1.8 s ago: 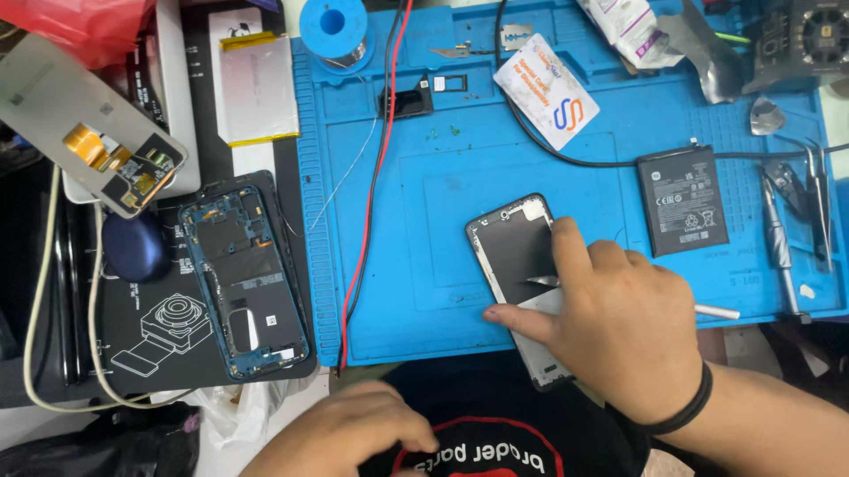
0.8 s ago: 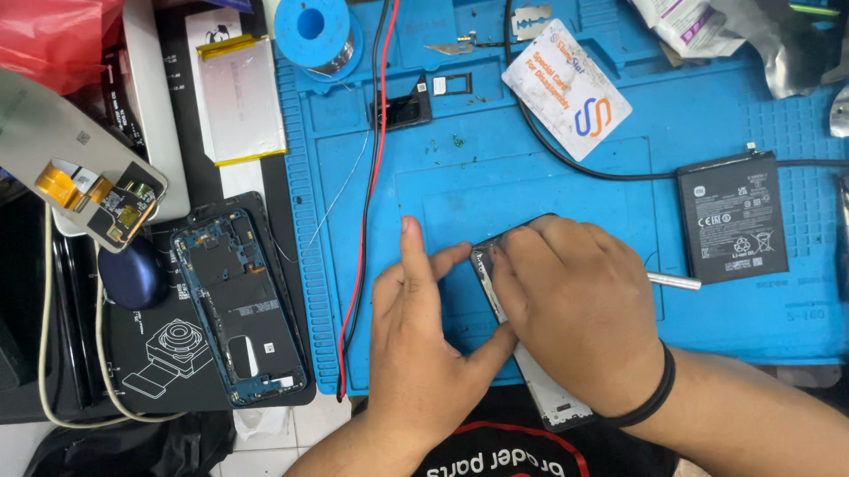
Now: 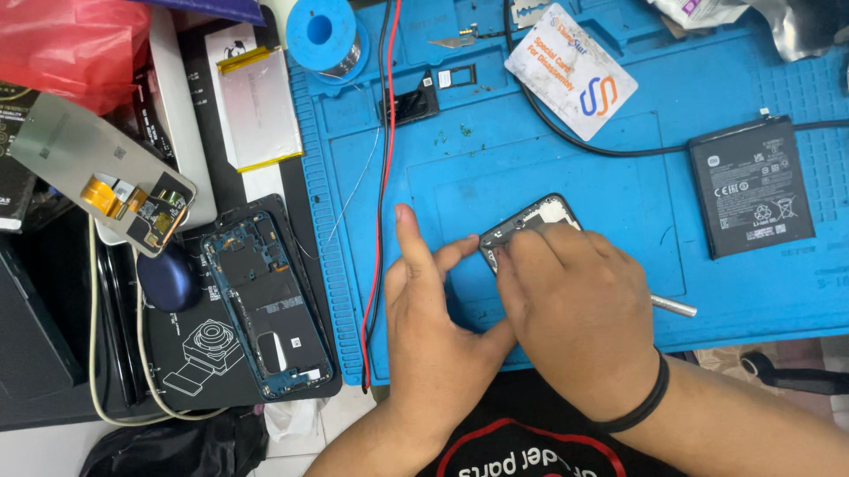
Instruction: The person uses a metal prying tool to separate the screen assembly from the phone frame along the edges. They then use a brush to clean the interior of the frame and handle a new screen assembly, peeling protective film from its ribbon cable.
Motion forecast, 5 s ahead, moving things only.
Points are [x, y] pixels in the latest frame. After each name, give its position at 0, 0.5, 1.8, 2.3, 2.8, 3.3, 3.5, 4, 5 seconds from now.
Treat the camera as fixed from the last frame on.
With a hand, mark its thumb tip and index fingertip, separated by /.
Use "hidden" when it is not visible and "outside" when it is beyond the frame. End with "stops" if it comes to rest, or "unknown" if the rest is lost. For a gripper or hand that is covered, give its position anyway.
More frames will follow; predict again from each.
black and silver phone frame: [552, 294] [566, 296] [561, 316] [549, 325] [547, 322] [541, 320] [542, 322] [547, 324] [509, 364]
silver metal prying tool: [666, 305] [680, 298] [703, 298] [680, 310] [699, 358] [683, 374] [688, 375] [734, 385] [666, 317]
left hand: [524, 305]/[393, 210] [534, 306]/[406, 211] [528, 324]/[432, 233] [544, 382]/[480, 266] [541, 404]/[496, 284] [525, 401]/[505, 300] [535, 405]/[504, 303] [505, 358]/[469, 293] outside/[486, 331]
right hand: [499, 256]/[526, 269] [510, 256]/[535, 267] [523, 297]/[544, 296] [516, 301]/[538, 299] [523, 330]/[545, 332] [521, 332]/[541, 342] [524, 339]/[543, 344] [519, 371]/[581, 286] [532, 373]/[487, 397]

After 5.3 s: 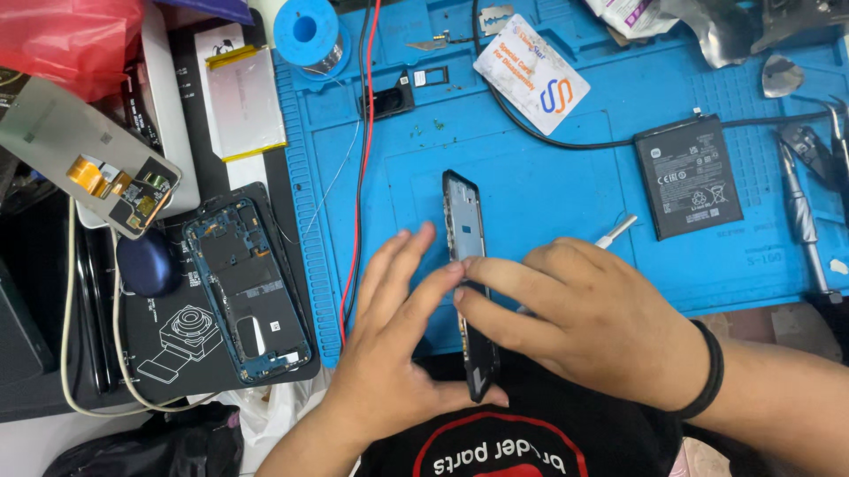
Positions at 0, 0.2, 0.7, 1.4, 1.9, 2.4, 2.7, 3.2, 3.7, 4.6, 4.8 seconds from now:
black and silver phone frame: [471, 286] [478, 289] [473, 287] [468, 281] [467, 279] [464, 276] stops
silver metal prying tool: [612, 237] [626, 244] [680, 287] [682, 289] [687, 299] [687, 302] [686, 304] [687, 304] [686, 301] [675, 320] [675, 321]
left hand: [500, 399]/[457, 268] [519, 396]/[471, 272] [525, 390]/[460, 268] [516, 384]/[455, 271] [515, 385]/[457, 267] [516, 385]/[452, 263] [518, 385]/[454, 262] [518, 380]/[451, 263] [519, 379]/[452, 262] [515, 372]/[451, 255] [510, 368]/[453, 251]
right hand: [513, 326]/[470, 307] [531, 337]/[494, 282] [528, 301]/[533, 289] [526, 298]/[530, 289] [525, 311]/[536, 301] [529, 311]/[532, 296] [532, 310]/[532, 296] [528, 298]/[534, 288] [533, 309]/[531, 292] [525, 297]/[529, 284] [525, 297]/[529, 285]

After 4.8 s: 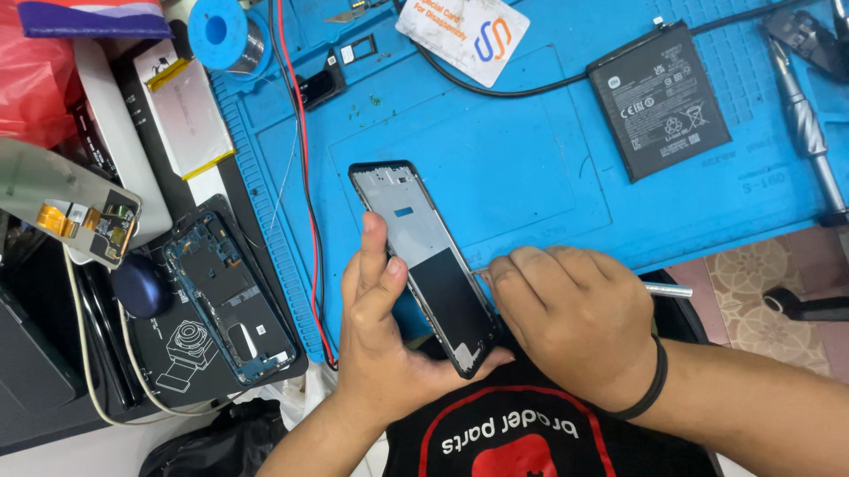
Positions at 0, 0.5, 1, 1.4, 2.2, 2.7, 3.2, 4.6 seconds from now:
silver metal prying tool: [662, 289] [657, 293] [673, 242] [669, 244] [677, 325] [665, 313] [668, 344] [680, 323]
left hand: [499, 356]/[397, 254] [502, 353]/[397, 258] [488, 358]/[386, 260] [494, 360]/[381, 264] [506, 357]/[386, 269] [504, 360]/[381, 273] [506, 350]/[390, 278] [510, 363]/[383, 280]
right hand: [499, 283]/[500, 270] [492, 280]/[494, 262] [495, 267]/[519, 262] [487, 268]/[516, 263] [496, 291]/[511, 289] [485, 284]/[516, 291] [497, 297]/[517, 305] [497, 298]/[525, 304]

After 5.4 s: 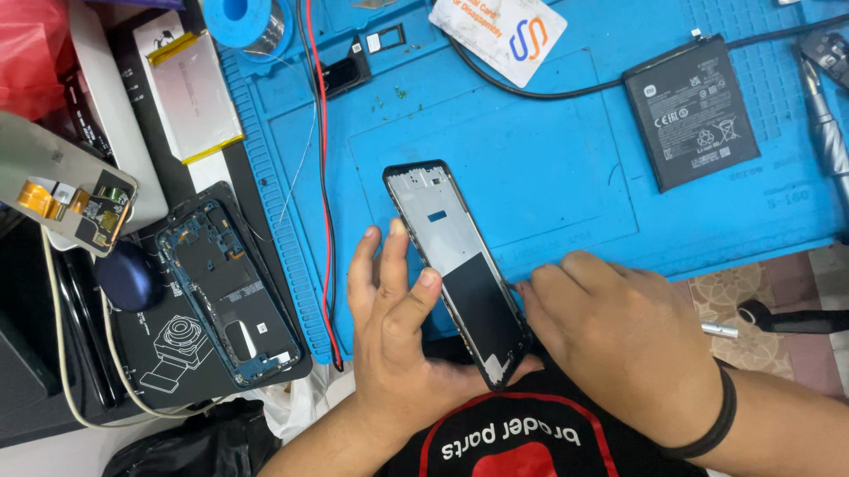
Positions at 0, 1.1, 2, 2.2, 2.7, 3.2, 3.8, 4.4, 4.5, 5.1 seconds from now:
black and silver phone frame: [456, 272] [455, 274] [450, 272] [436, 265] [455, 266] [460, 265] [458, 265] [443, 261] [435, 256] [423, 290]
silver metal prying tool: [715, 329] [716, 333] [719, 328] [729, 292] [720, 219] [662, 171] [657, 223] [543, 190] [567, 196] [631, 272]
left hand: [536, 360]/[428, 270] [533, 362]/[428, 273] [517, 369]/[416, 268] [486, 376]/[401, 255] [509, 374]/[439, 252] [516, 380]/[445, 247] [515, 379]/[442, 252] [494, 379]/[414, 242] [477, 385]/[392, 235] [483, 366]/[401, 218]
right hand: [525, 294]/[555, 301] [526, 301]/[553, 308] [529, 282]/[559, 291] [532, 313]/[521, 276] [522, 231]/[532, 212] [477, 173]/[496, 167] [479, 194]/[502, 200] [522, 214]/[531, 187] [541, 212]/[537, 189] [472, 356]/[471, 328]

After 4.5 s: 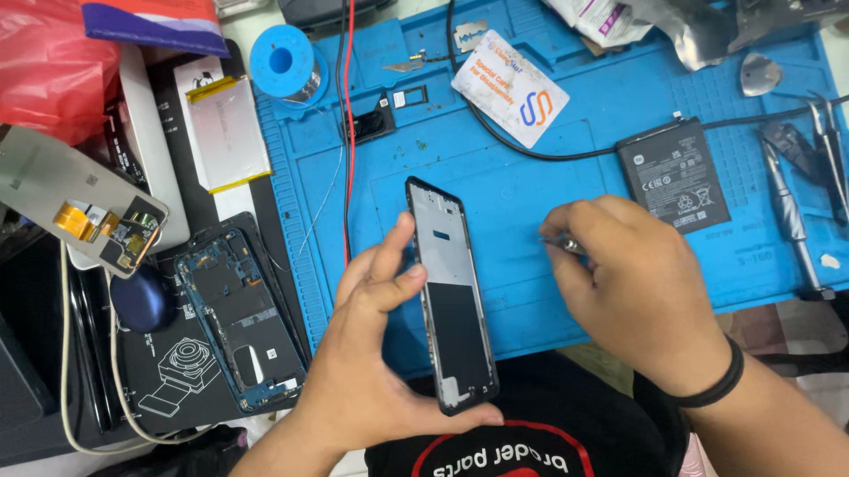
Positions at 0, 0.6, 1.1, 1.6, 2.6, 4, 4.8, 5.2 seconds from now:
black and silver phone frame: [452, 293] [440, 324] [404, 369] [377, 328] [420, 369] [408, 368] [420, 373] [418, 374]
silver metal prying tool: [570, 244] [632, 317] [666, 257] [625, 240] [644, 284] [636, 310] [663, 335] [659, 334]
left hand: [484, 416]/[418, 272] [491, 399]/[421, 256] [492, 381]/[409, 288] [481, 366]/[433, 283] [501, 380]/[420, 298] [497, 376]/[410, 290] [500, 370]/[416, 289] [501, 368]/[415, 288]
right hand: [546, 257]/[544, 236] [486, 389]/[489, 362] [528, 297]/[512, 235] [476, 278]/[495, 271] [490, 284]/[507, 291] [482, 289]/[506, 298] [496, 312]/[514, 315] [501, 320]/[519, 324]

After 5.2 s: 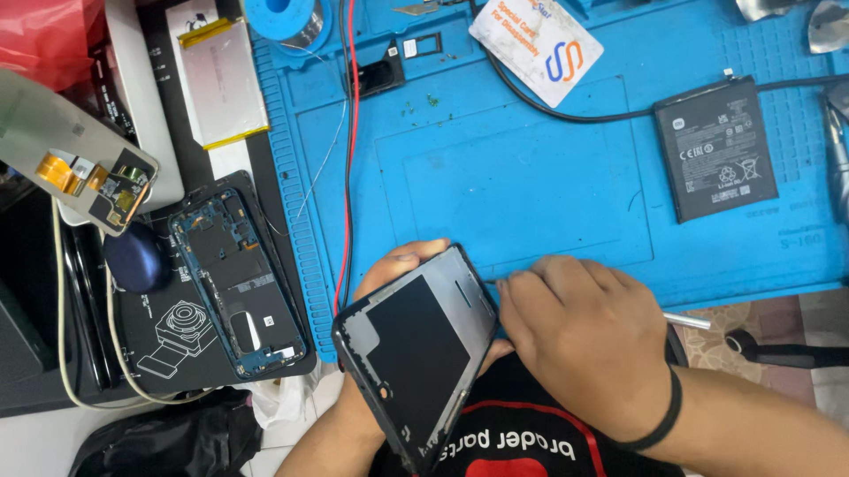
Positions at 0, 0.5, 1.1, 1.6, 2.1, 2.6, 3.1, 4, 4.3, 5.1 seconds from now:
black and silver phone frame: [417, 348] [408, 348] [408, 354] [463, 376] [461, 368] [458, 370] [488, 375] stops
silver metal prying tool: [681, 319] [691, 328] [707, 303] [676, 268] [655, 273] [651, 273] [669, 302] [690, 349] [690, 360] [687, 307]
left hand: [504, 347]/[416, 258] [505, 346]/[414, 260] [502, 348]/[412, 262] [493, 334]/[445, 356] [501, 340]/[424, 333] [502, 345]/[421, 341] [485, 365]/[474, 390] [473, 344]/[474, 379] [473, 342]/[473, 378] [514, 369]/[473, 383]
right hand: [508, 297]/[527, 302] [515, 315]/[526, 308] [525, 325]/[542, 321] [501, 281]/[525, 279] [487, 278]/[513, 279] [486, 279]/[507, 278] [495, 284]/[520, 297] [502, 312]/[524, 325] [507, 326]/[532, 341] [507, 295]/[537, 302]

